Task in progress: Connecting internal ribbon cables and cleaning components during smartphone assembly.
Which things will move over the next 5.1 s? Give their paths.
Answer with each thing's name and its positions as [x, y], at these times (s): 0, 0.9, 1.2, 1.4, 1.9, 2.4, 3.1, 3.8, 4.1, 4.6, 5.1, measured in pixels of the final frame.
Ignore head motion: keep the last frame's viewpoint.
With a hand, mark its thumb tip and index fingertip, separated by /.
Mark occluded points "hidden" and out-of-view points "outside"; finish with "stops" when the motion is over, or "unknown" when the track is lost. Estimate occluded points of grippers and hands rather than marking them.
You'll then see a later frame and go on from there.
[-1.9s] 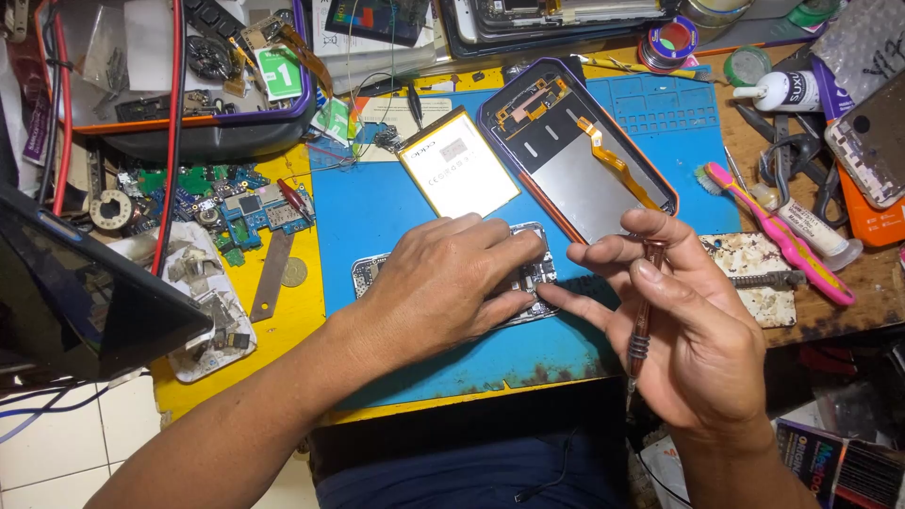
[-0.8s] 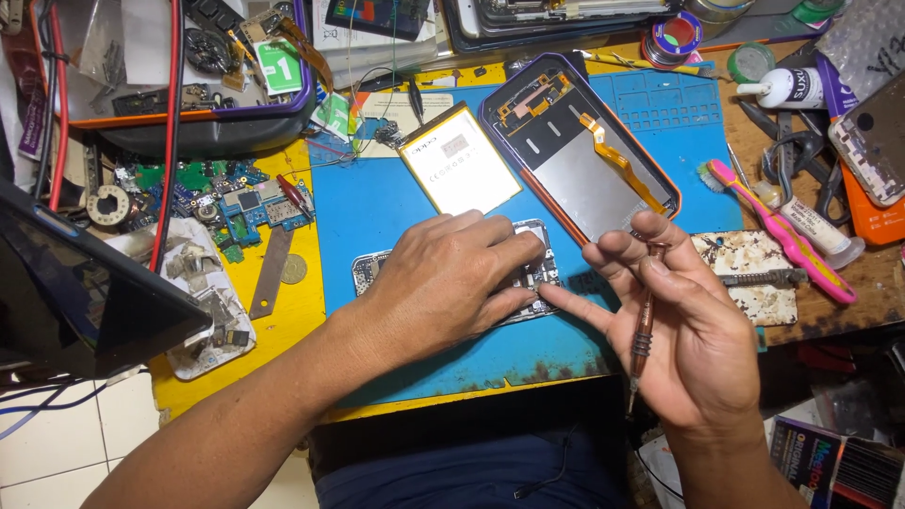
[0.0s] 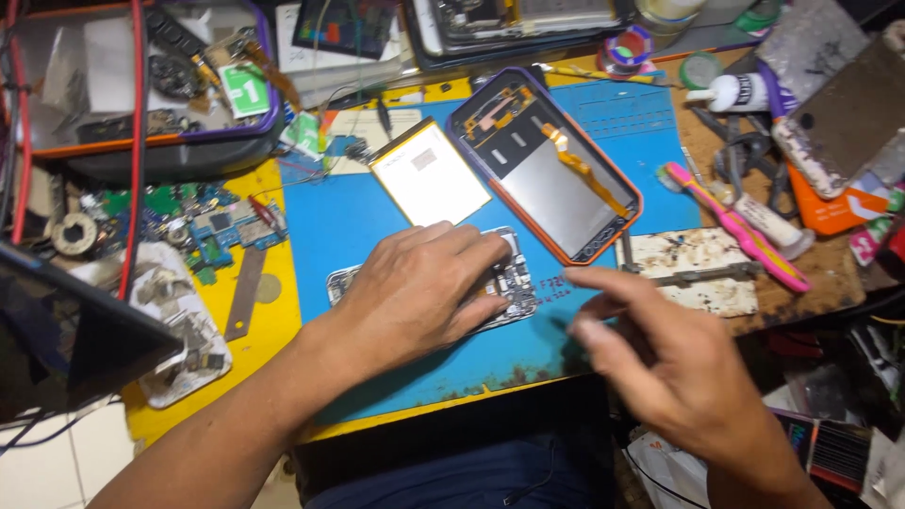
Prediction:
curved metal tweezers: [735, 158] [735, 158] [744, 146] [853, 166] [540, 296] [548, 305] [545, 302] [529, 301] [526, 301] [526, 300] [553, 290]
left hand: [505, 306]/[496, 262] [500, 285]/[502, 259] [496, 284]/[502, 261] [498, 283]/[501, 259] [496, 286]/[490, 266] [505, 306]/[490, 265] stops
right hand: [584, 334]/[569, 278] [794, 174]/[742, 141] [741, 186]/[739, 161] [901, 173]/[898, 155] [540, 314]/[524, 289] [535, 312]/[534, 302] [533, 309]/[533, 303] [530, 311]/[535, 300] [530, 311]/[534, 298] [530, 311]/[529, 298] [536, 297]/[528, 279]

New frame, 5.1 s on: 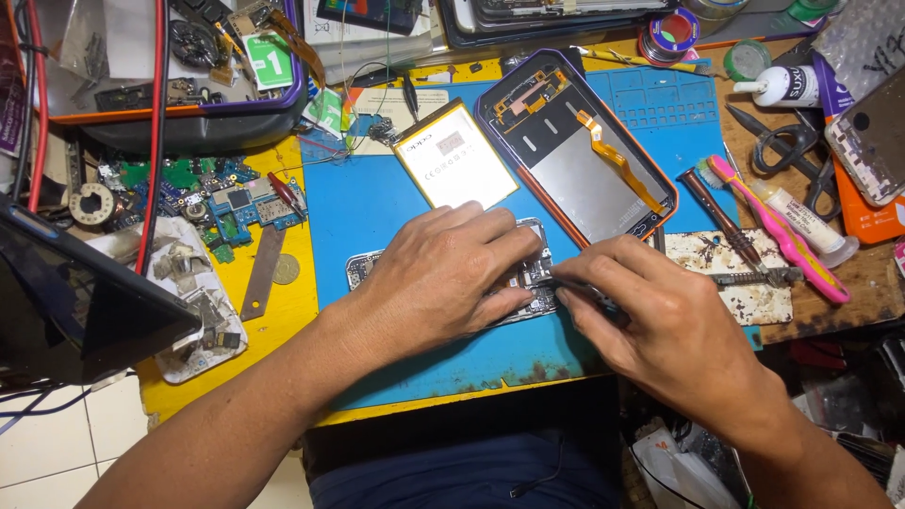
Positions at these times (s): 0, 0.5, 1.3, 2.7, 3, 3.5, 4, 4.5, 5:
curved metal tweezers: [583, 288] [576, 284] [573, 284] [576, 285] [575, 282] [576, 286] [574, 285] [605, 290] [595, 296]
left hand: [533, 297]/[526, 254] [529, 298]/[519, 256] [528, 296]/[520, 255] [529, 292]/[520, 254] [532, 301]/[524, 249] [541, 331]/[543, 330] [526, 344]/[529, 343] [544, 300]/[523, 282] [534, 297]/[513, 283]
right hand: [564, 295]/[557, 276] [556, 290]/[549, 269] [557, 286]/[550, 265] [562, 284]/[577, 281] [559, 283]/[575, 283] [560, 284]/[573, 274] [557, 284]/[564, 281] [562, 310]/[563, 265] [557, 315]/[546, 268]

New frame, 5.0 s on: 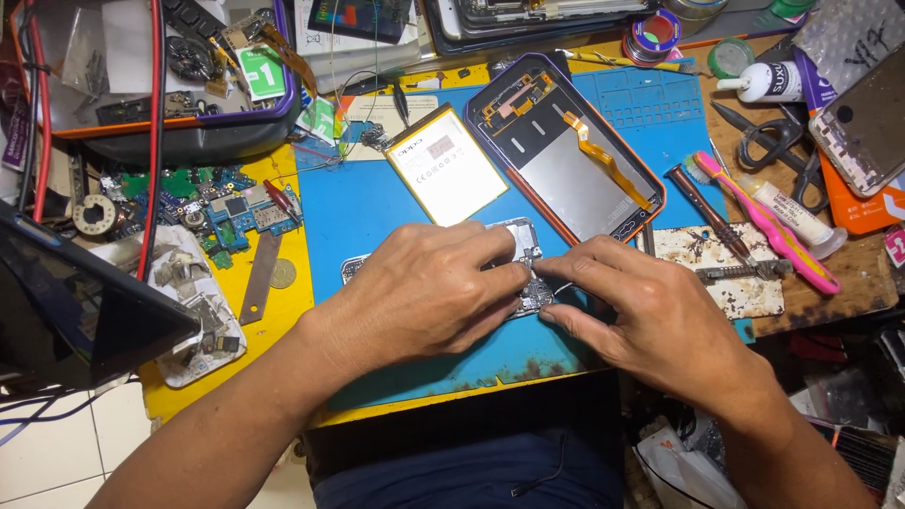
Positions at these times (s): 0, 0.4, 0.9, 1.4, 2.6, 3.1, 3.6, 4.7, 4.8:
curved metal tweezers: [585, 294] [591, 293] [601, 301] [592, 319] [592, 303] [590, 302] [589, 307] [568, 311] [567, 304]
left hand: [525, 296]/[504, 283] [518, 296]/[503, 280] [513, 289]/[497, 278] [520, 293]/[512, 274] [88, 389]/[74, 377] unknown
right hand: [548, 313]/[537, 267] [555, 311]/[539, 270] [566, 306]/[554, 286] [545, 330]/[548, 286] [554, 308]/[550, 269] [570, 306]/[546, 280] [571, 307]/[550, 284] [551, 313]/[546, 300] [548, 309]/[552, 297]

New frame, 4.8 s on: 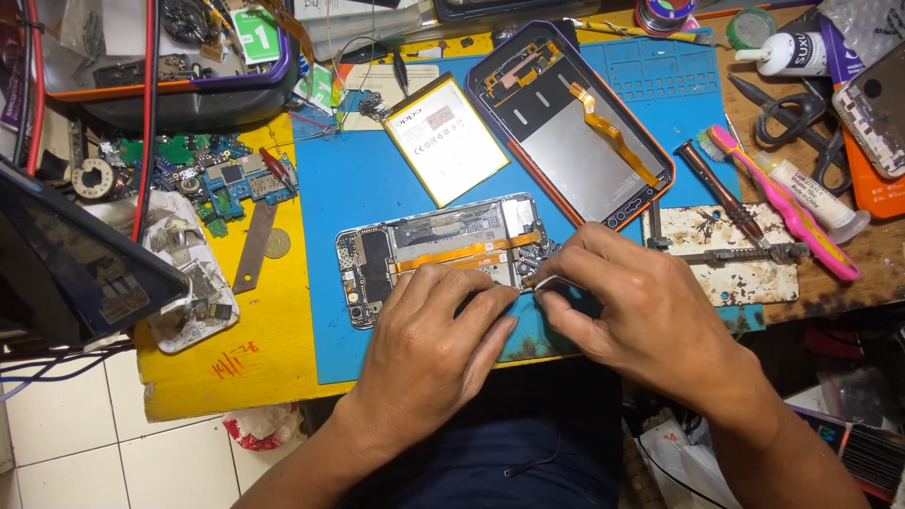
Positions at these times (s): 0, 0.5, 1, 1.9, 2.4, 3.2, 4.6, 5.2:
opened smartphone chassis with orange ribbon cables: [443, 262] [441, 262] [442, 261] [441, 261] [444, 259] [453, 185] [462, 194] [471, 200]
curved metal tweezers: [566, 287] [567, 283] [563, 319] [584, 323] [530, 256] [551, 111] [538, 114] [548, 111]
left hand: [514, 317]/[510, 292] [512, 317]/[508, 294] [511, 318]/[507, 299] [516, 319]/[518, 289] [435, 331]/[432, 314] [451, 154]/[449, 139] [426, 108]/[435, 89] [432, 102]/[422, 99]
right hand: [546, 292]/[550, 279] [547, 293]/[540, 277] [554, 310]/[536, 291] [559, 314]/[546, 276] [506, 317]/[474, 235] [523, 186]/[526, 51] [462, 128]/[463, 112] [473, 110]/[472, 130]

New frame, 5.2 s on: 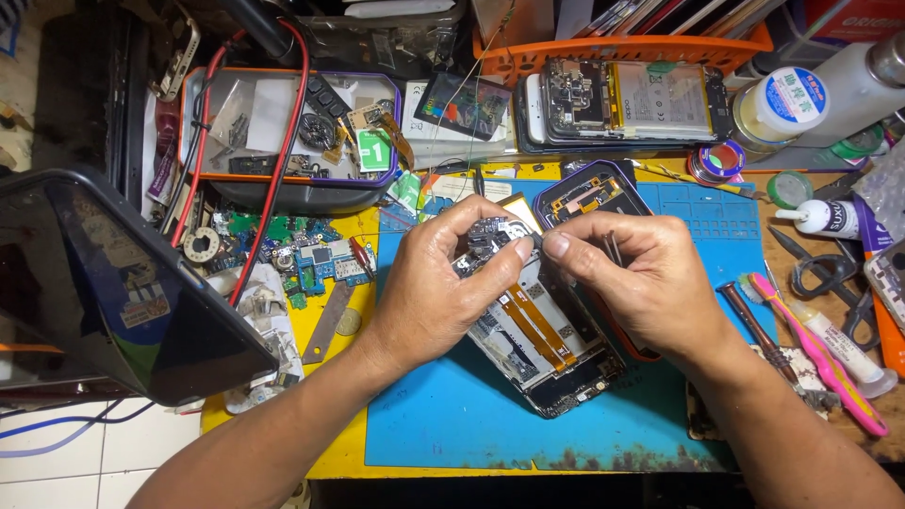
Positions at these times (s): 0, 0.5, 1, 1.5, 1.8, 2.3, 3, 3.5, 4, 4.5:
opened smartphone chassis with orange ribbon cables: [537, 320] [533, 323] [531, 336] [529, 345] [534, 346] [533, 350] [527, 352] [525, 354] [524, 350] [514, 356]
curved metal tweezers: [614, 252] [620, 237] [608, 290] [597, 338] stops
pink and yellow toothbrush: [816, 353] [816, 353] [816, 353] [816, 353] [816, 353] [861, 343] [684, 302] [667, 301] [801, 305] [768, 282]
left hand: [523, 243]/[512, 235] [520, 241]/[511, 244] [529, 255]/[522, 257] [531, 263]/[528, 256] [533, 265]/[531, 258] [533, 267]/[529, 257] [538, 269]/[544, 261] [538, 269]/[543, 263] [532, 265]/[537, 259] [532, 268]/[532, 266]
right hand: [552, 246]/[545, 257] [577, 234]/[562, 212] [551, 289]/[551, 280] [639, 244]/[636, 226] [815, 276]/[815, 262] [828, 317]/[827, 295] [611, 298]/[598, 265] [615, 299]/[605, 273] [789, 271]/[786, 245] [731, 318]/[741, 288]

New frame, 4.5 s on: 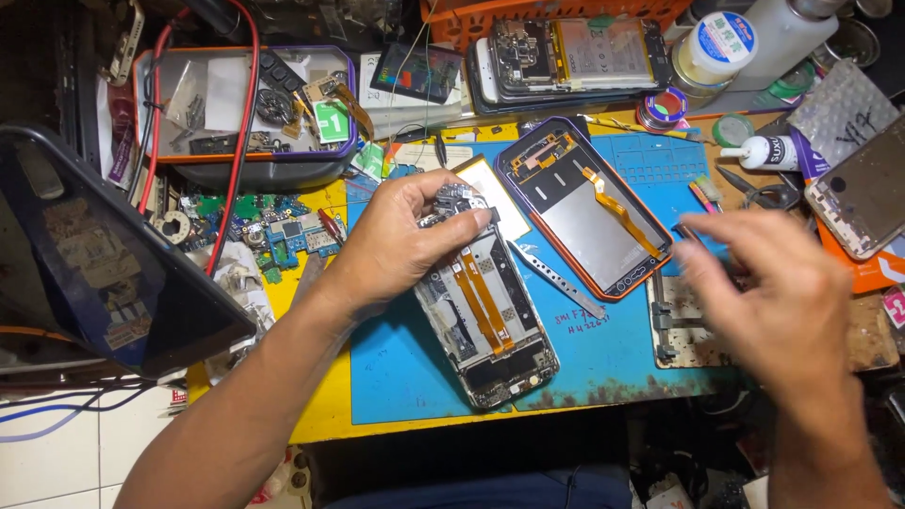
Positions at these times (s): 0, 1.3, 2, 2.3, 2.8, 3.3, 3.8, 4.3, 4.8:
opened smartphone chassis with orange ribbon cables: [481, 301] [486, 297] [482, 321] [479, 321] [478, 319] [478, 319] [476, 314] [463, 307] [461, 305]
pink and yellow toothbrush: [710, 209] [756, 249] [662, 302] [601, 272] [604, 239] [606, 238] [601, 260] [568, 209] [579, 216]
left hand: [489, 215]/[491, 214] [486, 211]/[486, 207] [503, 240]/[513, 233] [504, 240]/[517, 232] [504, 238]/[513, 234] [502, 238]/[514, 231] [499, 234]/[503, 232] [483, 230]/[495, 214] [483, 224]/[491, 217]
right hand: [681, 248]/[687, 219] [751, 246]/[758, 231] [650, 300]/[629, 281] [571, 278]/[565, 257] [572, 248]/[569, 235] [567, 247]/[569, 239] [572, 268]/[567, 256] [535, 220]/[534, 210] [552, 230]/[543, 218]

